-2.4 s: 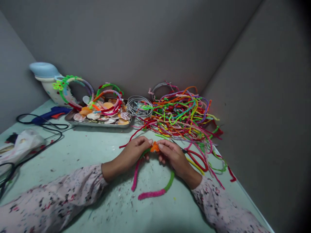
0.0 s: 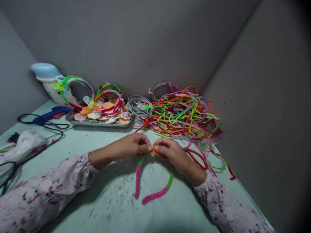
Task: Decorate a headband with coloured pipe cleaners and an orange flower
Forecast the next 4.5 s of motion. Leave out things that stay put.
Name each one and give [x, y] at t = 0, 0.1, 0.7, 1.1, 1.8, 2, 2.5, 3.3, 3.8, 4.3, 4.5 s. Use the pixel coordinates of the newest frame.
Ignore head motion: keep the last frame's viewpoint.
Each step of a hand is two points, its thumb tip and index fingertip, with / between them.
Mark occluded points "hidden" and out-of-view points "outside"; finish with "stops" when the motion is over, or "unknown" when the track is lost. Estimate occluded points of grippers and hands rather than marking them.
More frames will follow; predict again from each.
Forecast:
pipe-cleaner headband with orange flower: [153, 152] [153, 152] [154, 151] [155, 150] [155, 150] [155, 150] [156, 145] [154, 144] [151, 142] [150, 144] [150, 144]
left hand: [154, 150]/[150, 152] [153, 149]/[149, 152] [154, 155]/[153, 148] [155, 151]/[154, 148] [155, 150]/[154, 149] [155, 149]/[153, 149] [155, 144]/[154, 143] [153, 141]/[152, 144] [150, 139]/[149, 143] [149, 140]/[147, 145] [150, 140]/[147, 144]
right hand: [155, 148]/[155, 149] [155, 148]/[155, 150] [155, 147]/[155, 150] [156, 147]/[155, 149] [156, 147]/[156, 149] [156, 146]/[156, 150] [157, 144]/[155, 141] [159, 142]/[156, 141] [153, 143]/[152, 143] [152, 145]/[151, 145] [153, 145]/[151, 145]

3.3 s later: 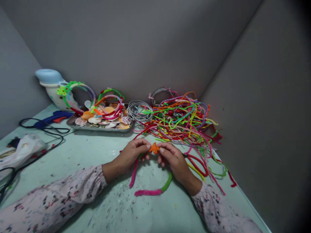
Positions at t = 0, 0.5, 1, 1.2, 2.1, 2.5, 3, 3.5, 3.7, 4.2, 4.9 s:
pipe-cleaner headband with orange flower: [155, 150] [152, 147] [150, 150] [150, 150] [149, 152] [147, 153] [151, 147] [152, 144] [150, 139] [151, 138] [149, 135]
left hand: [153, 147]/[152, 149] [151, 145]/[149, 149] [150, 146]/[147, 150] [150, 146]/[147, 150] [151, 145]/[147, 151] [151, 144]/[147, 150] [149, 151]/[149, 148] [151, 146]/[148, 147] [150, 143]/[147, 142] [146, 142]/[146, 144] [144, 138]/[144, 144]
right hand: [159, 149]/[156, 147] [154, 149]/[153, 149] [152, 150]/[151, 151] [153, 151]/[151, 151] [150, 152]/[149, 153] [150, 153]/[149, 154] [152, 147]/[153, 150] [159, 138]/[154, 141] [157, 141]/[155, 140] [159, 139]/[156, 138] [155, 144]/[155, 140]

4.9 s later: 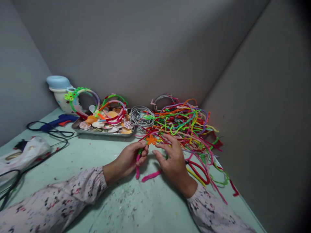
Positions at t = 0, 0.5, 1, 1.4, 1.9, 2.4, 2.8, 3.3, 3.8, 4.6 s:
pipe-cleaner headband with orange flower: [151, 141] [156, 144] [152, 140] [153, 139] [156, 146] [155, 147] [155, 149] [155, 147] [153, 141] [156, 143]
left hand: [146, 144]/[147, 150] [151, 146]/[151, 157] [146, 142]/[148, 152] [146, 142]/[149, 152] [148, 144]/[148, 147] [152, 145]/[151, 147] [154, 143]/[152, 140] [149, 140]/[151, 144] [150, 145]/[149, 142] [151, 143]/[151, 145]
right hand: [157, 150]/[157, 146] [153, 152]/[153, 151] [153, 170]/[151, 174] [155, 175]/[163, 180] [162, 148]/[158, 145] [161, 149]/[157, 146] [161, 150]/[156, 147] [162, 148]/[157, 145] [163, 144]/[163, 137] [162, 143]/[160, 145]

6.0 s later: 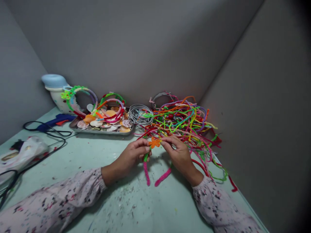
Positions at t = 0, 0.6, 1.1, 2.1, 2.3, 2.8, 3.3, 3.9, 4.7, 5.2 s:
pipe-cleaner headband with orange flower: [155, 144] [156, 147] [157, 146] [156, 151] [155, 153] [155, 155] [156, 140] [149, 137] [152, 135] [149, 136]
left hand: [151, 149]/[151, 148] [154, 152]/[155, 151] [152, 150]/[152, 148] [155, 149]/[152, 152] [156, 151]/[153, 154] [155, 152]/[152, 155] [152, 146]/[152, 147] [146, 133]/[145, 141] [149, 132]/[145, 140] [143, 136]/[145, 139]
right hand: [163, 142]/[161, 141] [162, 153]/[159, 148] [164, 151]/[162, 141] [159, 147]/[156, 147] [159, 147]/[156, 151] [159, 147]/[157, 151] [169, 134]/[163, 134] [165, 140]/[161, 136] [166, 138]/[162, 135] [163, 138]/[159, 138]

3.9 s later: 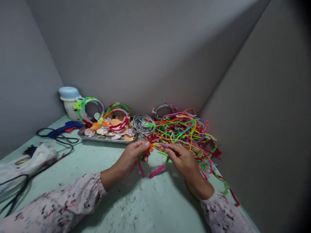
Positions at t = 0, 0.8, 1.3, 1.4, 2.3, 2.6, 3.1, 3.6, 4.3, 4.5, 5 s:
pipe-cleaner headband with orange flower: [153, 146] [155, 145] [152, 145] [151, 146] [153, 148] [153, 149] [153, 151] [157, 157] stops
left hand: [151, 143]/[150, 151] [153, 142]/[149, 149] [147, 145]/[149, 148] [146, 146]/[148, 148] [150, 152]/[149, 147] [150, 153]/[151, 153] [151, 154]/[149, 158] [153, 158]/[153, 163] stops
right hand: [168, 150]/[163, 146] [168, 148]/[164, 145] [165, 148]/[162, 148] [165, 148]/[161, 148] [165, 150]/[163, 148] [166, 147]/[161, 148] [167, 148]/[161, 148] [158, 159]/[157, 155] [158, 159]/[157, 158] stops

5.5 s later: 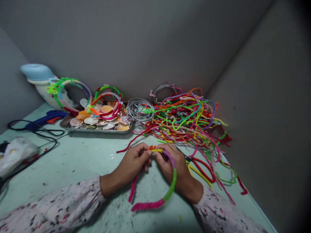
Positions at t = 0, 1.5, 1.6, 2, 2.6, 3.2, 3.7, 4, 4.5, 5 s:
pipe-cleaner headband with orange flower: [156, 151] [156, 150] [156, 150] [156, 150] [156, 150] [157, 149] [156, 149] [157, 149] [156, 149] [156, 144]
left hand: [153, 151]/[151, 156] [152, 150]/[150, 157] [152, 150]/[150, 157] [152, 151]/[150, 157] [152, 152]/[151, 157] [152, 150]/[151, 157] [151, 149]/[152, 149] [152, 150]/[151, 155] [151, 150]/[151, 157] [149, 144]/[149, 139]
right hand: [158, 153]/[155, 151] [158, 153]/[155, 149] [157, 153]/[155, 149] [156, 154]/[155, 150] [156, 154]/[155, 150] [158, 153]/[155, 149] [157, 153]/[155, 149] [157, 153]/[155, 148] [157, 152]/[155, 149] [160, 148]/[161, 140]

